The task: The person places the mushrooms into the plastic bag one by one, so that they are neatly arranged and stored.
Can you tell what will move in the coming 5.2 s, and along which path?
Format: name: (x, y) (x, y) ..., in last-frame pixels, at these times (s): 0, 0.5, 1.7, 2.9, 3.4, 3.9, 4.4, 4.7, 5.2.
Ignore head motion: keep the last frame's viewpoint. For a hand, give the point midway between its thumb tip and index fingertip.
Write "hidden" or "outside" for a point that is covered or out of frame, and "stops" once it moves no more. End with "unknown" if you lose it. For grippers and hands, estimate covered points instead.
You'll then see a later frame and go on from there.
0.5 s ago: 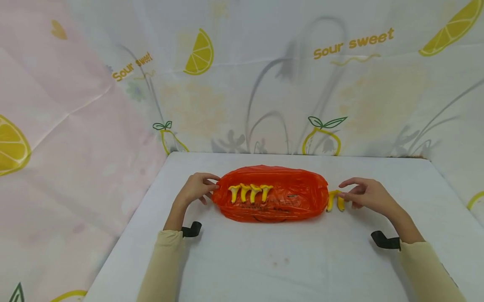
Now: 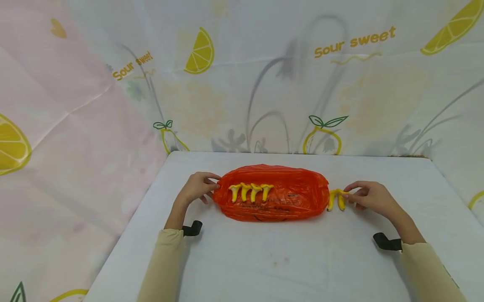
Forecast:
yellow chanterelle mushroom: (341, 200) (343, 198) (341, 185) (297, 185) (284, 185) (277, 187) (276, 191) stops
right hand: (343, 196) (344, 196) (345, 182) (299, 181) (284, 182) (277, 185) (273, 188) stops

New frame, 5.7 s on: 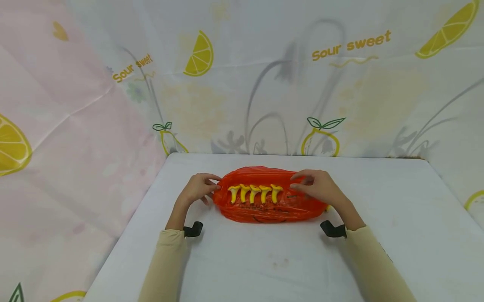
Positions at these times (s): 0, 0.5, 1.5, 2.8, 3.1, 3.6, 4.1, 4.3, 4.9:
yellow chanterelle mushroom: (330, 207) (330, 207) (330, 207) (332, 200) (338, 198) (344, 190) (334, 185) (324, 183) (300, 183)
right hand: (288, 185) (309, 181) (327, 188) (334, 195) (341, 193) (349, 186) (337, 179) (327, 176) (302, 176)

